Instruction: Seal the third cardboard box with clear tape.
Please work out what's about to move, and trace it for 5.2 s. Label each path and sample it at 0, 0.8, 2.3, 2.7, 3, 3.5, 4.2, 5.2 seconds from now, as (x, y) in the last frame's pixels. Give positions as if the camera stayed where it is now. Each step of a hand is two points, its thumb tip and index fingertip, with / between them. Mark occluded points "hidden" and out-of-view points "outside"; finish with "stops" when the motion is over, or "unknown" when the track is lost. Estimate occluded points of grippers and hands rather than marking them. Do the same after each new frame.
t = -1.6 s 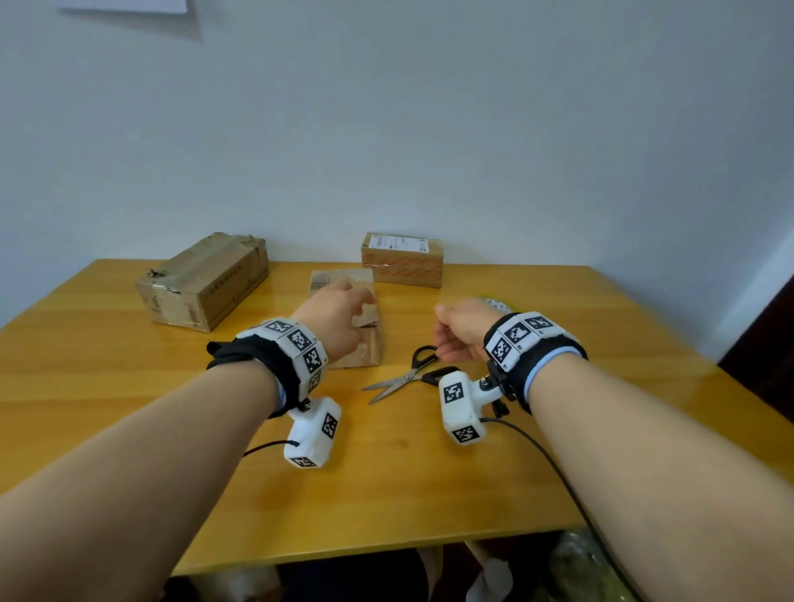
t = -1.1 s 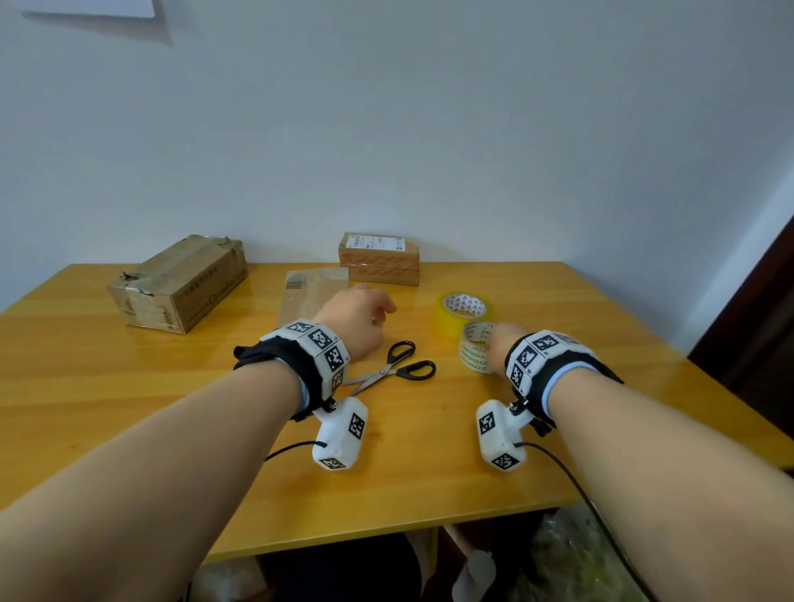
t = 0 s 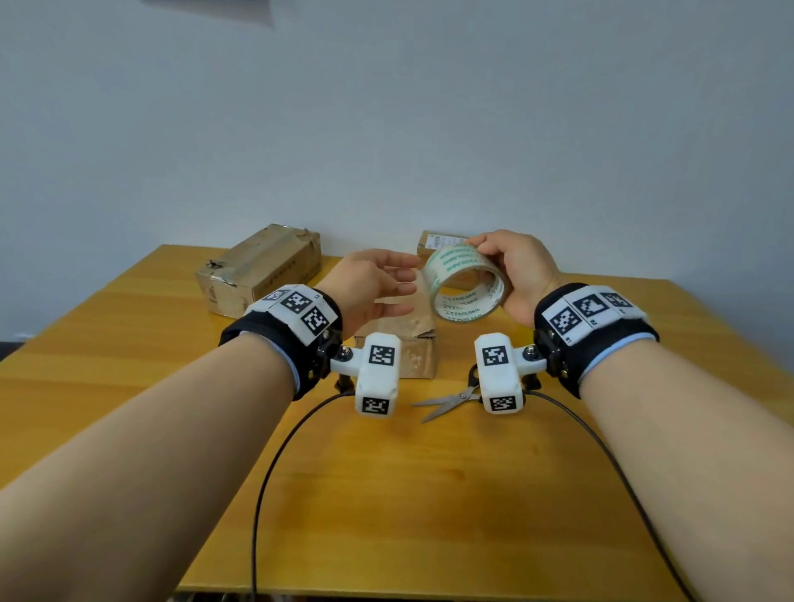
clear tape roll with green print: (464, 284) (458, 290) (465, 284) (462, 283) (483, 295) (461, 281) (448, 311) (458, 319)
left hand: (392, 295)/(417, 267) (408, 255)/(411, 260) (427, 265)/(423, 263) (419, 246)/(426, 257) (413, 239)/(421, 246) (394, 264)/(390, 256) (384, 302)/(380, 306) (393, 316)/(388, 303)
right hand: (479, 251)/(465, 246) (476, 266)/(455, 268) (490, 259)/(479, 261) (460, 254)/(472, 273) (468, 248)/(489, 273) (430, 285)/(444, 267) (433, 304)/(424, 286) (444, 311)/(440, 303)

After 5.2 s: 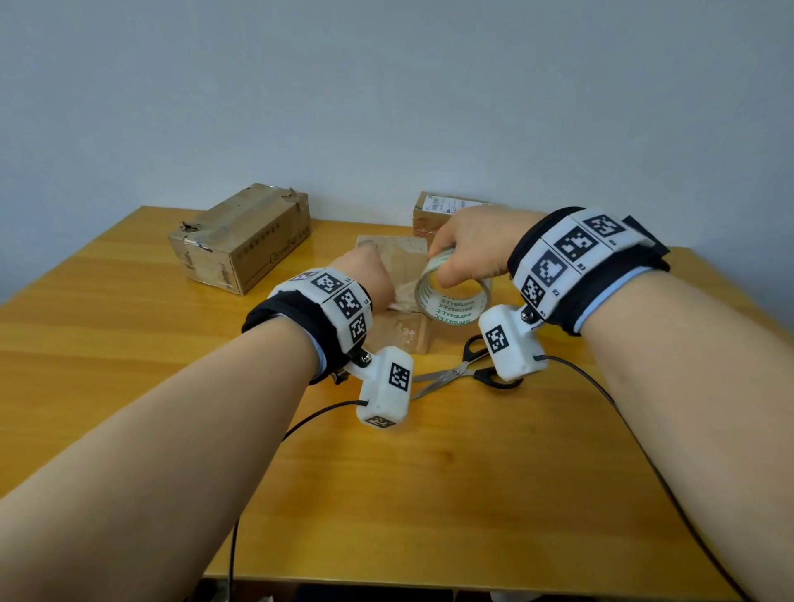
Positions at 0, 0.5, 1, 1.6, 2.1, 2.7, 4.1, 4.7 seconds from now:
clear tape roll with green print: (453, 289) (458, 290) (440, 288) (440, 286) (431, 282) (431, 283) (448, 349) (445, 322)
small cardboard box with barcode: (393, 295) (395, 293) (401, 286) (405, 290) (402, 297) (400, 298) (412, 291) (398, 303)
left hand: (382, 285)/(378, 271) (372, 281)/(382, 252) (397, 318)/(390, 252) (363, 309)/(375, 243) (387, 263)/(365, 232) (381, 257)/(349, 244) (367, 275)/(375, 268) (369, 275)/(372, 262)
right hand: (436, 280)/(433, 271) (438, 282)/(444, 273) (415, 284)/(433, 276) (410, 272)/(403, 256) (403, 255)/(397, 253) (399, 257)/(393, 257) (405, 321)/(384, 283) (392, 280)/(400, 291)

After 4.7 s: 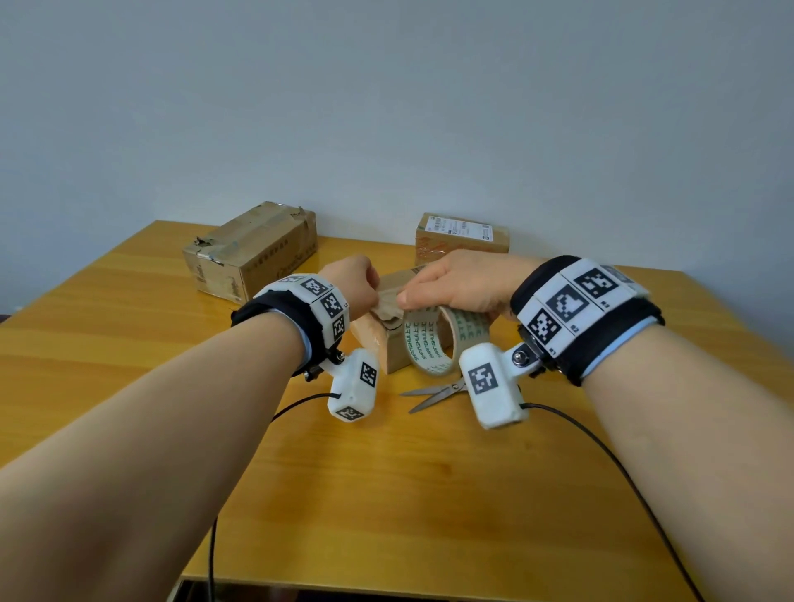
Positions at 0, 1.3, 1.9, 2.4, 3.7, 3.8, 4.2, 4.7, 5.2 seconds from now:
clear tape roll with green print: (444, 338) (431, 322) (439, 322) (438, 322) (427, 380) (427, 379) (422, 376) stops
small cardboard box with barcode: (399, 319) (401, 322) (401, 321) (401, 321) (416, 305) (417, 305) (416, 303) (416, 303) (411, 297)
left hand: (373, 291)/(375, 279) (381, 307)/(388, 312) (393, 309)/(387, 309) (393, 308)/(389, 305) (404, 339)/(407, 293) (404, 340)/(408, 293) (391, 344)/(413, 296) (372, 318)/(390, 269) (386, 344)/(421, 298)
right hand: (395, 296)/(402, 308) (394, 270)/(412, 287) (398, 270)/(414, 288) (399, 272)/(412, 288) (402, 333)/(415, 343) (400, 334)/(412, 344) (401, 333)/(409, 343) (396, 314)/(406, 330) (418, 322)/(415, 336)

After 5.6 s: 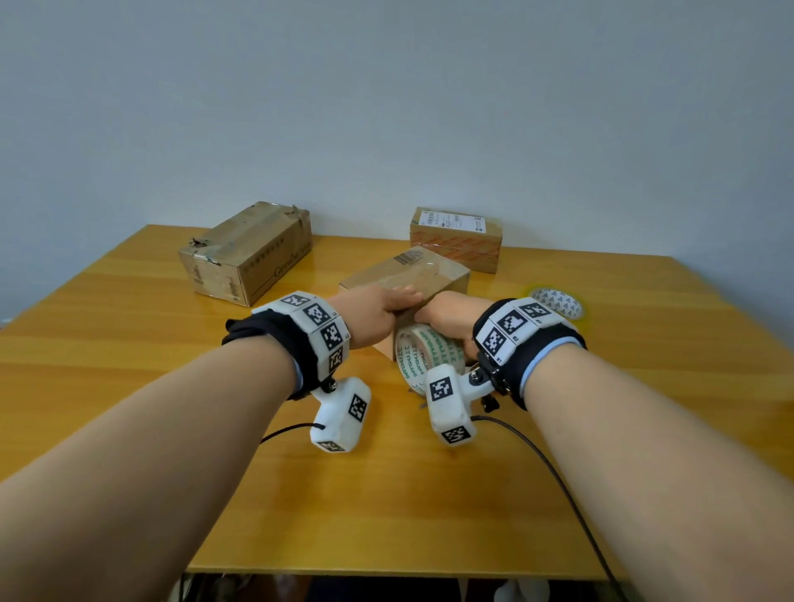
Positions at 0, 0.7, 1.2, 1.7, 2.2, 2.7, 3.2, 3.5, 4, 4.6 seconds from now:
clear tape roll with green print: (428, 359) (428, 363) (423, 367) (401, 342) (401, 342) (401, 342) (401, 342) (401, 342) (395, 341) (391, 333)
black-handled scissors: (423, 399) (423, 399) (439, 395) (454, 391) (469, 387) (470, 383) (483, 368) (475, 346) (474, 313) (463, 315)
left hand: (389, 308)/(424, 288) (410, 310)/(418, 298) (404, 318)/(409, 293) (386, 317)/(401, 285) (396, 303)/(401, 281) (380, 318)/(389, 270) (367, 312)/(393, 275) (371, 310)/(356, 242) (398, 299)/(387, 337) (395, 313)/(397, 324)
right hand: (416, 319)/(416, 314) (410, 328)/(408, 338) (406, 332)/(406, 339) (449, 337)/(440, 341) (477, 362)/(474, 360) (494, 382)/(473, 359) (504, 379)/(498, 368) (485, 359)/(482, 358) (476, 311)/(473, 329) (486, 322)/(467, 320)

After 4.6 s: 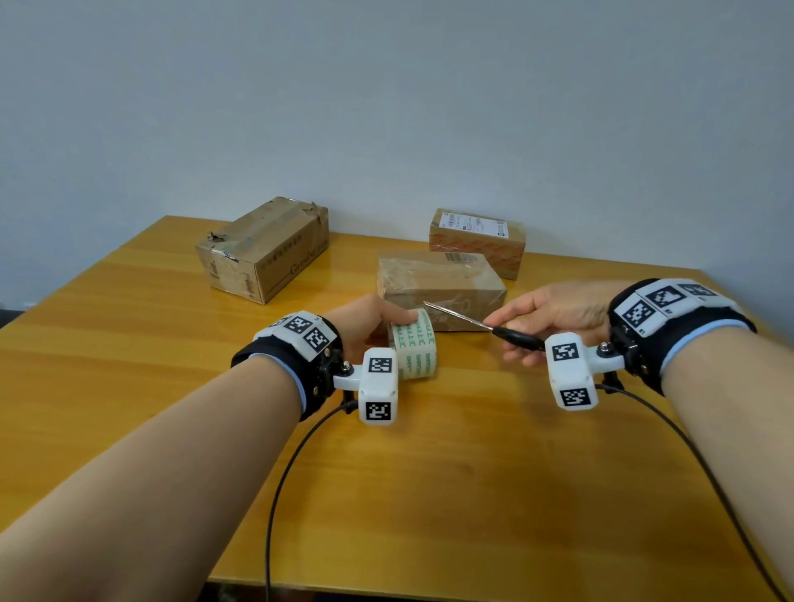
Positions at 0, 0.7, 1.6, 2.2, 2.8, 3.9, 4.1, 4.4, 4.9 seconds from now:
clear tape roll with green print: (413, 344) (412, 346) (402, 360) (369, 385) (361, 372) (354, 371) stops
small cardboard box with barcode: (439, 290) (439, 290) (439, 290) (439, 290) (439, 290) (423, 292) stops
black-handled scissors: (489, 328) (460, 314) (442, 322) (456, 363) (425, 371) stops
left hand: (414, 320)/(416, 331) (414, 329)/(417, 336) (406, 341)/(412, 349) (382, 364)/(386, 364) (370, 349)/(373, 352) (376, 347)/(384, 347) stops
right hand: (509, 334)/(489, 330) (472, 325)/(458, 321) (456, 341)/(442, 331) (475, 380)/(463, 349) (419, 298)/(432, 297) (391, 323)/(399, 290) (418, 310)/(405, 290) (394, 328)/(402, 294) (441, 272)/(426, 273)

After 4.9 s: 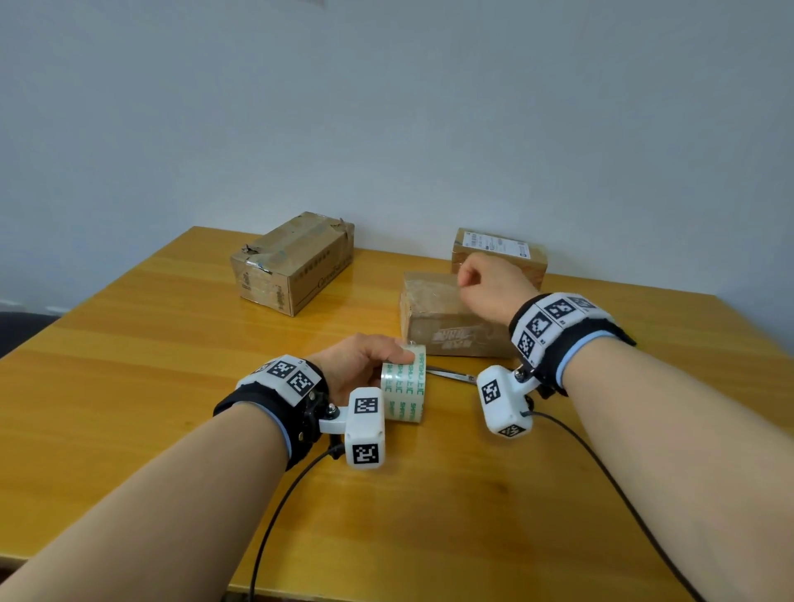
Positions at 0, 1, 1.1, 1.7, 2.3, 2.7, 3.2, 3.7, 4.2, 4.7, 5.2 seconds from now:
clear tape roll with green print: (403, 384) (365, 364) (364, 361) (379, 376) (438, 291) (458, 401) (458, 397) (443, 390) stops
small cardboard box with barcode: (455, 315) (447, 322) (429, 323) (425, 323) (426, 316) stops
left hand: (413, 363)/(416, 362) (374, 353)/(373, 345) (373, 347)/(372, 342) (390, 365)/(388, 345) (430, 243)/(429, 270) (437, 306)/(396, 308) (433, 289)/(421, 283) (431, 279)/(422, 287) (428, 284)/(419, 289) (426, 300)/(412, 282) (405, 263)/(409, 264)
right hand: (473, 291)/(458, 291) (452, 339)/(436, 331) (467, 341)/(436, 331) (462, 366)/(413, 321) (404, 271)/(409, 297) (423, 357)/(439, 380) (436, 335)/(442, 365) (428, 336)/(428, 358) stops

